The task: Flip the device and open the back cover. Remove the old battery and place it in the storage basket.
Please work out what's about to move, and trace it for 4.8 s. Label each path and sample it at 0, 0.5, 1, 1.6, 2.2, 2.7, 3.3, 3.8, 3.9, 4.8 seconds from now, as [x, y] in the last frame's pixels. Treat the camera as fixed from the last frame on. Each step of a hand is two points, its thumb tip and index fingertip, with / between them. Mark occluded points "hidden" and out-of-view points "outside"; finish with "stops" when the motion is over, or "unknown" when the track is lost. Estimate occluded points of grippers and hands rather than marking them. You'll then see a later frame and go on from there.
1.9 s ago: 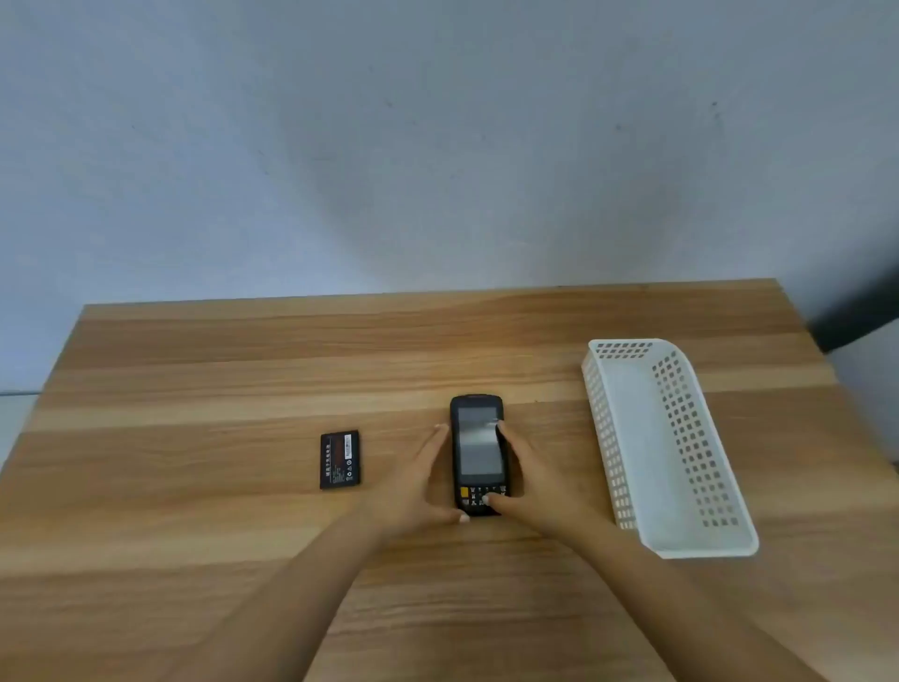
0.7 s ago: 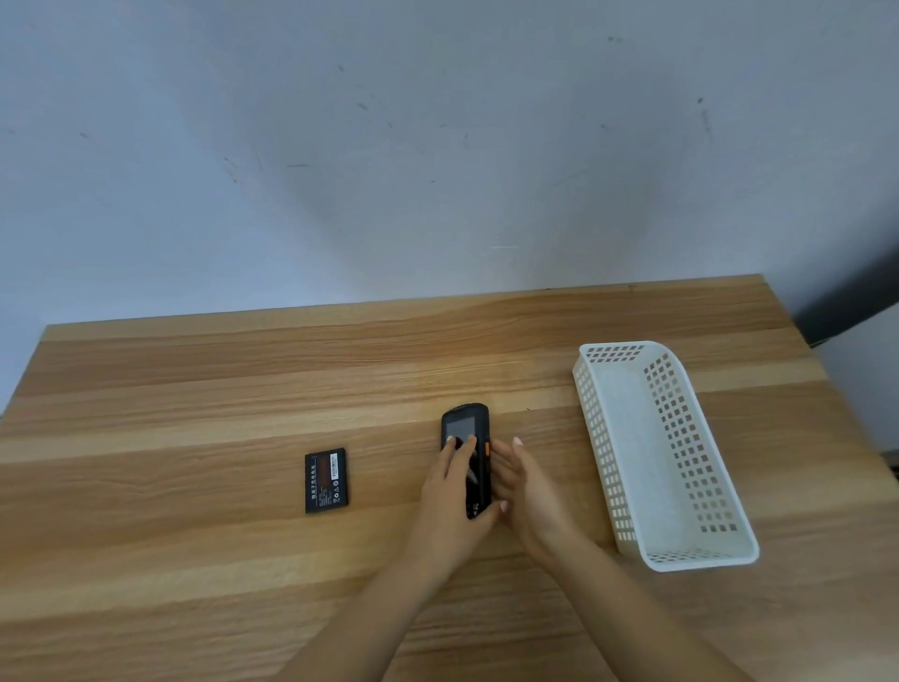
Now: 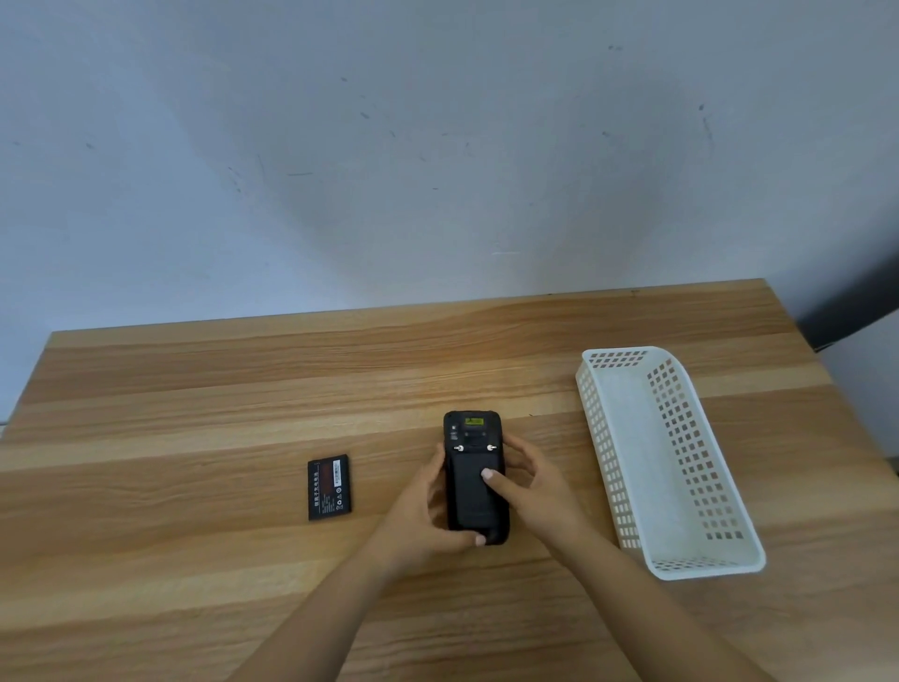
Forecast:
black back cover: [476, 489] [476, 487] [479, 487] [479, 487] [478, 486] [477, 488] [479, 485] [495, 476] [513, 473] [538, 479]
left hand: [489, 543]/[453, 442] [498, 550]/[452, 435] [458, 463]/[436, 413] [460, 443]/[452, 412] [480, 495]/[449, 414] [485, 541]/[443, 421] stops
right hand: [483, 473]/[497, 434] [482, 467]/[495, 428] [495, 441]/[501, 408] [489, 439]/[492, 414] [488, 461]/[485, 431] [477, 479]/[474, 443] [469, 455]/[472, 446] [508, 460]/[511, 433] [524, 450]/[528, 425] [537, 464]/[546, 431]

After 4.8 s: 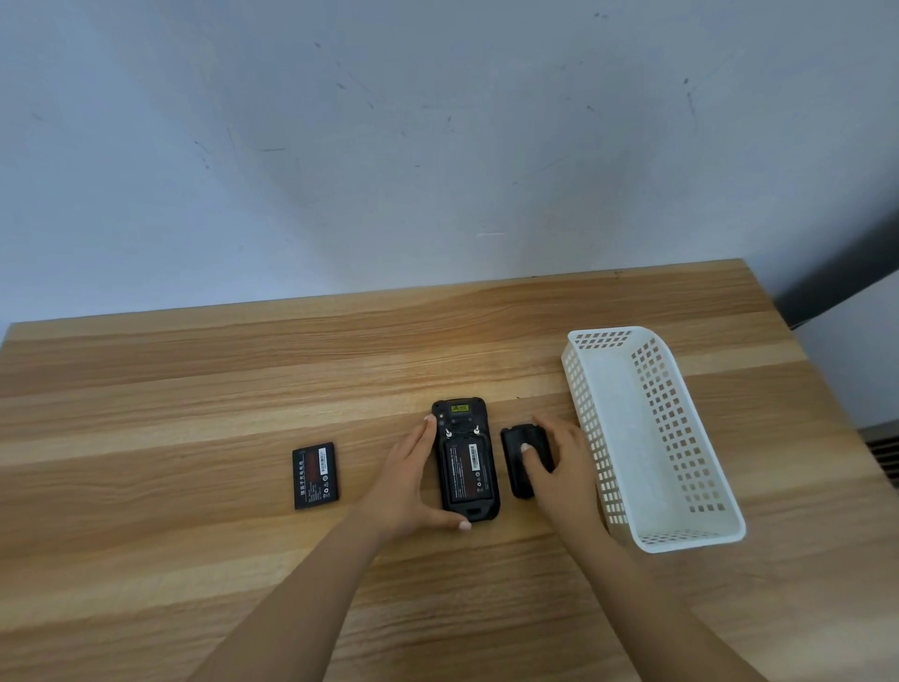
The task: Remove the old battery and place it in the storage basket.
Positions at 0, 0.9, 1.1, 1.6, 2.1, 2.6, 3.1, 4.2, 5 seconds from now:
black back cover: [527, 460] [529, 458] [545, 450] stops
right hand: [525, 445]/[534, 413] [484, 483]/[499, 419] [495, 480]/[508, 417] [471, 494]/[476, 422] [477, 496]/[481, 455] [482, 494]/[481, 455] [471, 492]/[471, 429] [476, 492]/[466, 426] [468, 492]/[457, 433]

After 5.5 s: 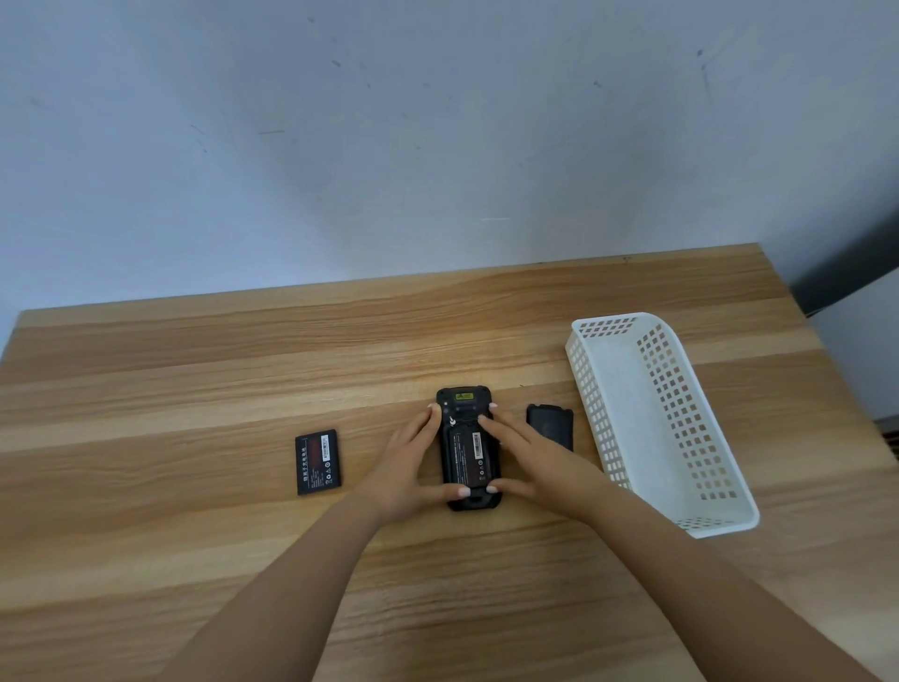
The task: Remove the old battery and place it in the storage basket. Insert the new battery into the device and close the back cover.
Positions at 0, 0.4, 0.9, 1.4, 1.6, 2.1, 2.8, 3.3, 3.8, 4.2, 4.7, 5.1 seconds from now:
black labeled battery: [469, 457] [468, 457] [468, 450] [469, 441] [473, 447] [483, 424] [619, 394] [634, 437] stops
left hand: [471, 489]/[437, 400] [469, 487]/[436, 403] [465, 481]/[442, 410] [460, 464]/[442, 410] [461, 462]/[443, 414] [450, 444]/[445, 405] [542, 411]/[535, 371] [595, 442]/[587, 401] [547, 440]/[538, 401] [395, 445]/[388, 408] [316, 491]/[283, 428] [297, 477]/[268, 433]
right hand: [486, 481]/[478, 410] [488, 482]/[471, 428] [476, 476]/[476, 408] [484, 437]/[492, 429] [483, 445]/[491, 431] [499, 442]/[491, 420] [634, 401]/[634, 363] [660, 439]/[649, 410] [650, 423]/[653, 384] [449, 432]/[436, 392] [330, 474]/[319, 430] [324, 463]/[325, 432]

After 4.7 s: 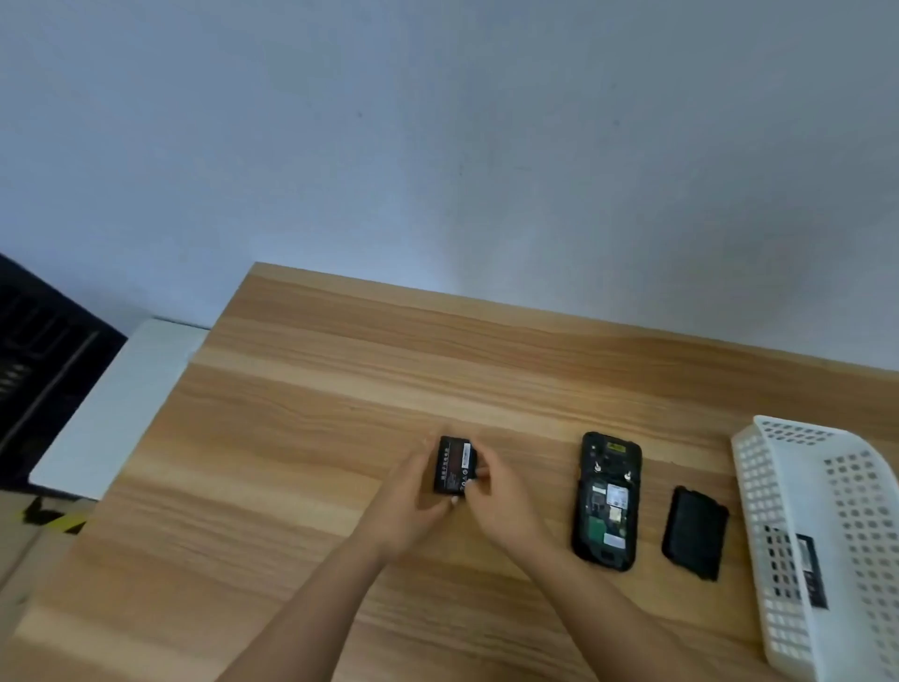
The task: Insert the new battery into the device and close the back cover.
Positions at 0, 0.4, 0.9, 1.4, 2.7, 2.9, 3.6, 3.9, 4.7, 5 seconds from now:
black back cover: [694, 533] [694, 533] [694, 533] [694, 533] [694, 533] [694, 533] [697, 525] [674, 519] [659, 520] [668, 515]
black labeled battery: [454, 465] [452, 467] [508, 466] [621, 525] [609, 509] stops
left hand: [459, 495]/[448, 427] [443, 475]/[431, 426] [501, 489]/[502, 459] [600, 569]/[594, 505] [595, 533]/[583, 477] [593, 531]/[580, 475] [589, 539]/[571, 478] [591, 538]/[570, 478] stops
right hand: [470, 483]/[467, 438] [465, 471]/[470, 441] [526, 484]/[529, 459] [646, 513]/[641, 511] [622, 538]/[636, 507] [621, 537]/[637, 505] [670, 530]/[728, 509] [663, 540]/[698, 522] [644, 530]/[683, 500] [680, 509]/[698, 484]

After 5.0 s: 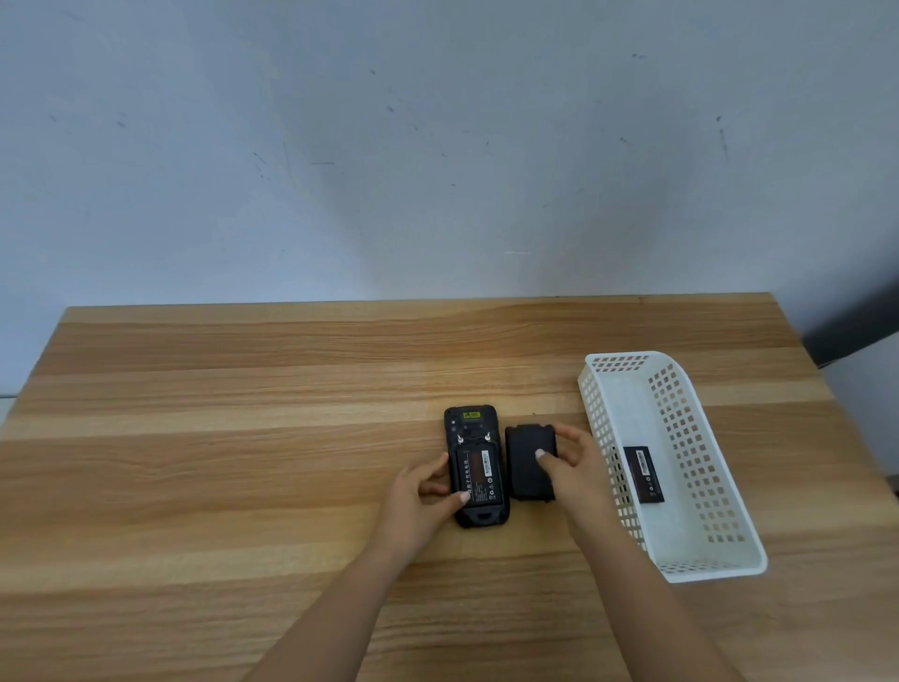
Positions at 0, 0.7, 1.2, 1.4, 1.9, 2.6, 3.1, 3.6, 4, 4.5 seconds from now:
black back cover: [531, 461] [478, 469] [478, 476] stops
left hand: [467, 496]/[448, 452] [457, 497]/[452, 453] [464, 507]/[457, 462] [464, 506]/[450, 460] [457, 449]/[449, 441] [461, 461]/[461, 432] [464, 462]/[462, 436] [462, 465]/[457, 443] [460, 469]/[450, 431] [487, 459]/[461, 432]
right hand: [536, 453]/[548, 427] [484, 465]/[492, 436] [488, 472]/[498, 434] [487, 473]/[499, 434] [498, 443]/[501, 453] [493, 451]/[491, 438] [491, 449]/[488, 435] [492, 452]/[491, 439] [493, 459]/[498, 438] [499, 453]/[492, 446]

